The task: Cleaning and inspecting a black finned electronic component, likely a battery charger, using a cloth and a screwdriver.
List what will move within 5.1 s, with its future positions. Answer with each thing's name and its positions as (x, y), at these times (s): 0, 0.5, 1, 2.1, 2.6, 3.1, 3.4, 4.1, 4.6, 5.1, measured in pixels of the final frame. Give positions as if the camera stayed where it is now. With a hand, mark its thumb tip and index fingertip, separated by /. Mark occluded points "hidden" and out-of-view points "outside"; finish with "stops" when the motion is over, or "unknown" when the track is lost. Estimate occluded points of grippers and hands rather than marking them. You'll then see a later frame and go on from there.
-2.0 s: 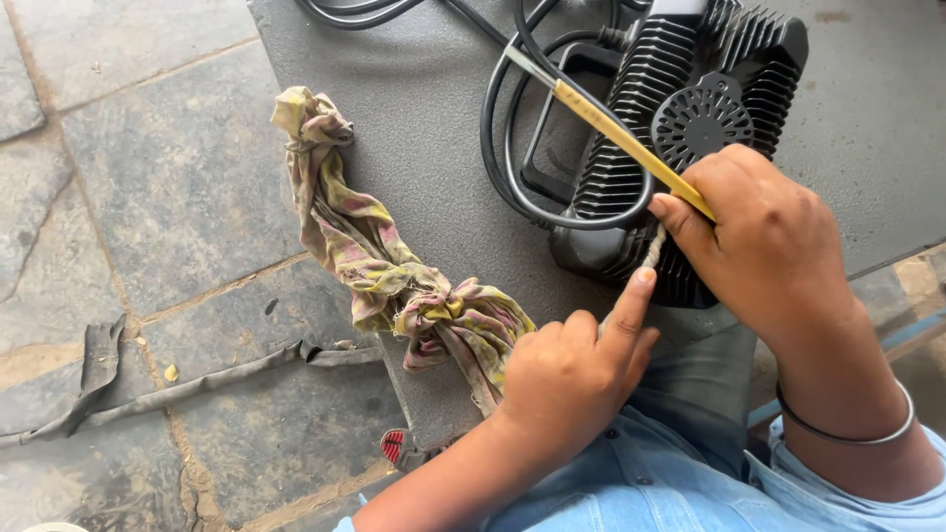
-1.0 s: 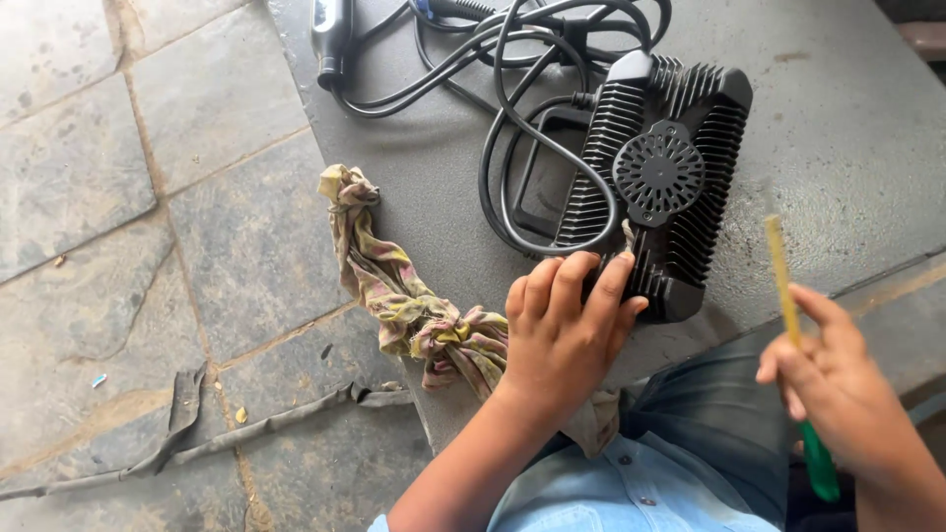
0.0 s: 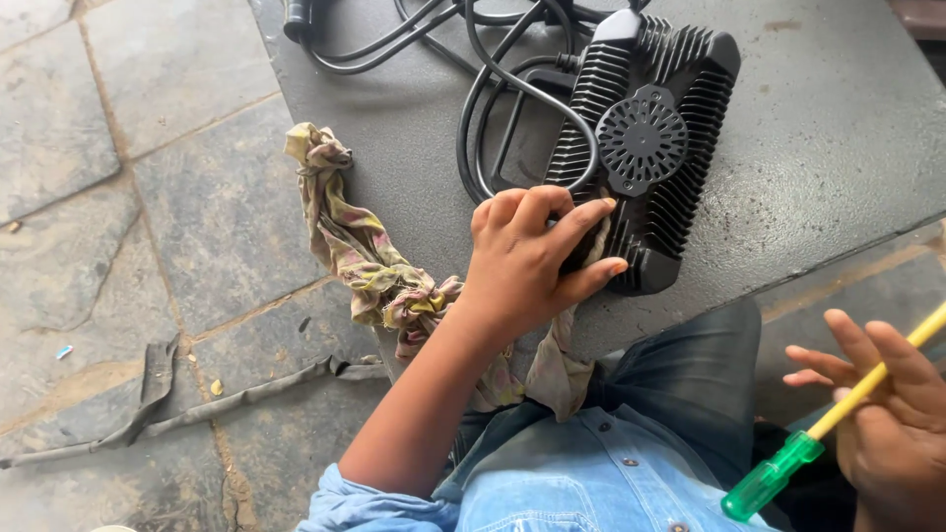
yellow screwdriver with green handle: (884, 369) (853, 264) (821, 153) (701, 162) (735, 135) (725, 165) (706, 166) (673, 181) (690, 199) (769, 155)
left hand: (619, 269)/(607, 207) (612, 256)/(606, 209) (591, 241)/(598, 212) (612, 260)/(595, 210) (614, 259)/(596, 209) (620, 269)/(595, 209) (618, 273)/(594, 210) (619, 268)/(588, 232) (600, 293)/(589, 260) (597, 297)/(591, 269)

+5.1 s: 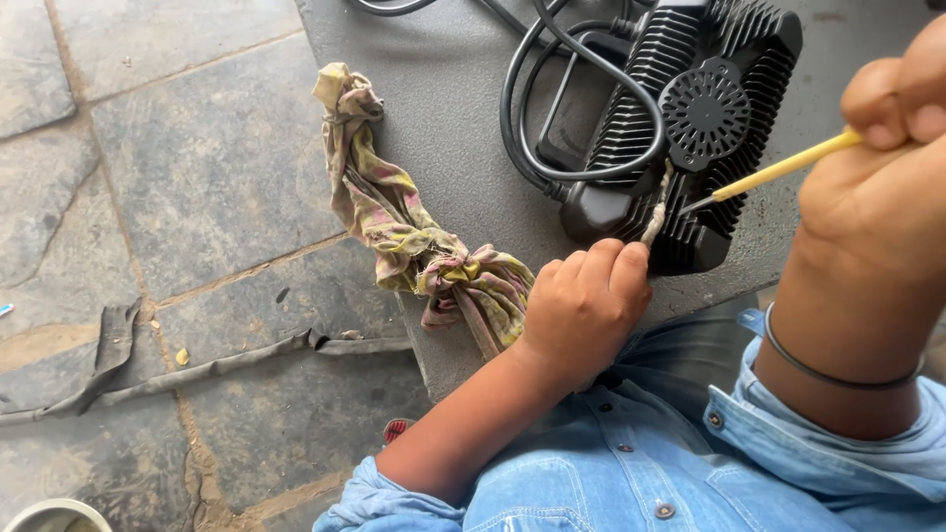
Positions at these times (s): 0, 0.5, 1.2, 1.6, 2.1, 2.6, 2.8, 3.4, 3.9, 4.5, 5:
yellow screwdriver with green handle: (835, 143) (806, 144) (776, 126) (836, 145) (807, 172) (814, 161) (818, 148) (796, 159) (842, 193) (770, 166) (781, 160)
knotted patterned cloth rag: (440, 267) (441, 265) (430, 257) (438, 260) (444, 271) (444, 258) (444, 252) (455, 262) (464, 265) (454, 254) (452, 260)
left hand: (640, 277)/(640, 248) (643, 270)/(643, 243) (644, 263)/(649, 221) (645, 272)/(652, 227) (660, 281)/(651, 252) (649, 271)/(643, 244) (641, 264)/(638, 236) (643, 267)/(664, 222) (642, 252)/(646, 229) (641, 249)/(633, 247) (639, 257)/(634, 244)
right hand: outside (939, 52)/(888, 130) (880, 21)/(847, 101) outside outside outside/(921, 148) outside/(920, 147) outside/(938, 113) outside outside/(877, 136) outside/(894, 136)

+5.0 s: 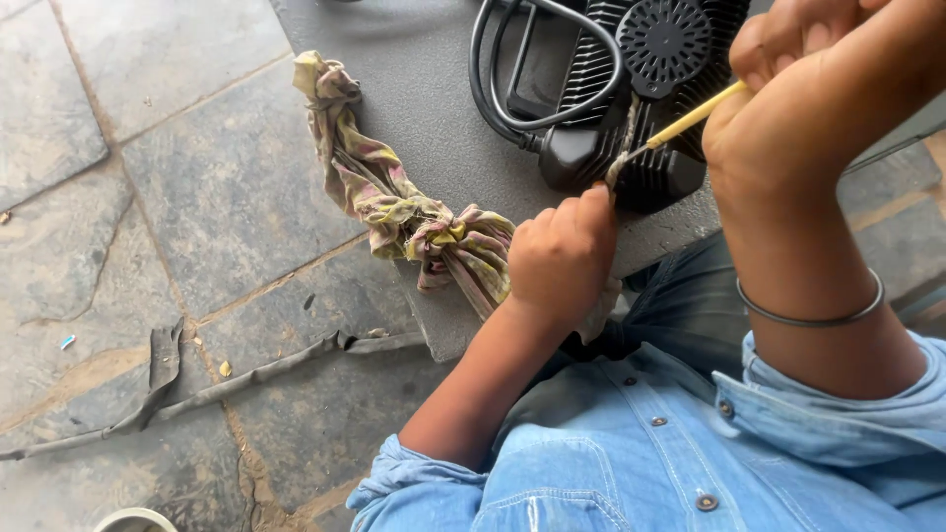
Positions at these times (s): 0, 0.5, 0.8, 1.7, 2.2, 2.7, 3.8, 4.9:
yellow screwdriver with green handle: (732, 90) (707, 111) (722, 96) (775, 75) (752, 78) (793, 67) (752, 83) (793, 72)
left hand: (605, 206)/(598, 193) (613, 203)/(592, 205) (613, 204)/(593, 205) (613, 202)/(592, 199) (613, 203)/(592, 202) (610, 202)/(588, 202) (605, 205)/(586, 220) (617, 200)/(587, 225)
right hand: (898, 4)/(835, 46) outside/(827, 24) outside/(836, 25) outside/(851, 29) outside/(848, 1) outside/(837, 41) outside/(811, 55) outside/(829, 49)

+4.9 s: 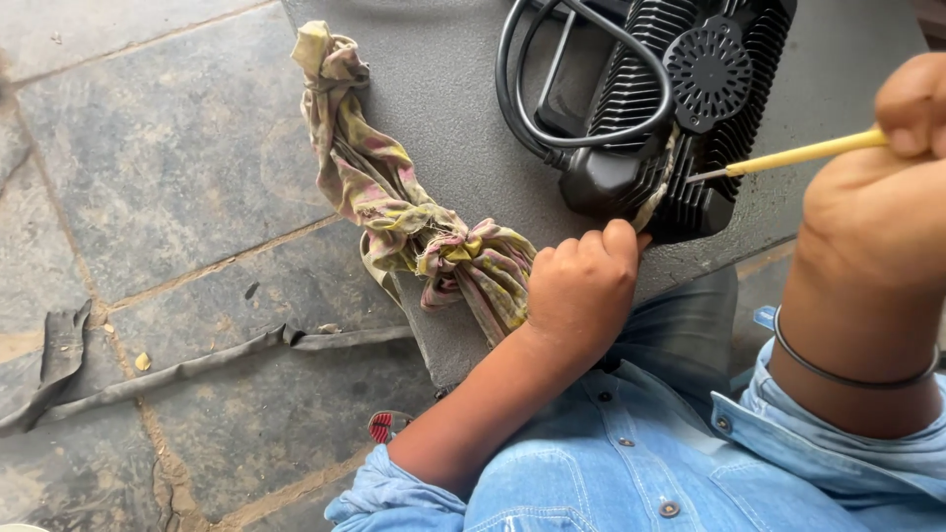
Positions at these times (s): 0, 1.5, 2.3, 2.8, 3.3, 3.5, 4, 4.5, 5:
yellow screwdriver with green handle: (854, 142) (854, 122) (808, 155) (786, 161) (846, 153) (826, 171) (827, 136) (807, 109) (801, 87)
left hand: (647, 235)/(613, 257) (645, 234)/(609, 253) (608, 249)/(610, 240) stops
right hand: outside/(897, 128) outside/(914, 119) outside/(919, 147) outside/(892, 167) outside/(900, 166) (929, 117)/(894, 176) outside/(914, 138) outside/(918, 93) outside/(906, 70)

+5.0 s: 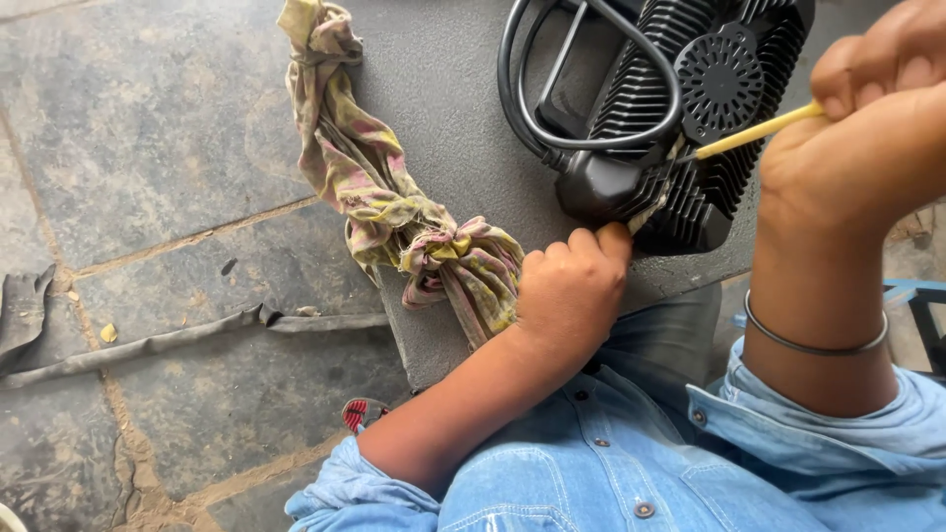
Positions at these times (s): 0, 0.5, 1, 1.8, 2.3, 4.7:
yellow screwdriver with green handle: (807, 111) (809, 99) (797, 162) (830, 128) (799, 145) (784, 210)
knotted patterned cloth rag: (423, 238) (421, 241) (415, 241) (420, 242) (421, 239) (423, 288)
left hand: (602, 253)/(601, 255) (600, 260)/(602, 254) (636, 255)/(601, 261) (634, 263)/(599, 263) (635, 259)/(600, 259) (634, 295)/(626, 256)
right hand: outside/(911, 104) (942, 35)/(901, 97) outside/(895, 135) outside outside (774, 238)/(744, 251)

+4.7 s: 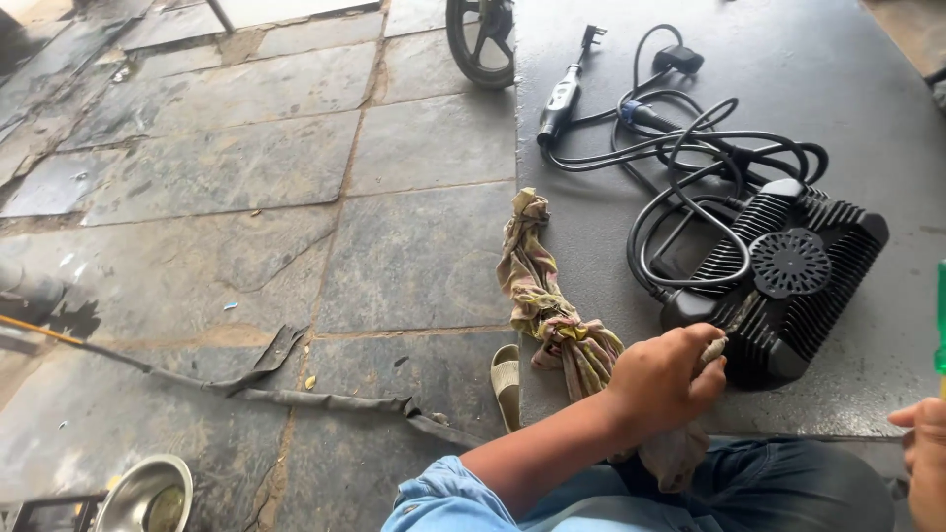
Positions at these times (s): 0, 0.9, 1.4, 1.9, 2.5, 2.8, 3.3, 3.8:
yellow screwdriver with green handle: (942, 384) (843, 412) (830, 430) (885, 467) (885, 469) (922, 480) (830, 317) (827, 319)
left hand: (723, 366)/(716, 333) (708, 356)/(693, 353) (742, 359)/(738, 349) (742, 347)/(764, 339) (731, 323)/(754, 318) (740, 319)/(740, 302) (725, 319)/(734, 308) (763, 260)/(749, 253)
right hand: (932, 411)/(902, 427) (828, 422)/(805, 445) (823, 432)/(792, 451) (874, 466)/(834, 480) (872, 469)/(835, 485) (903, 475)/(862, 492) (793, 321)/(826, 296) (795, 325)/(823, 305)

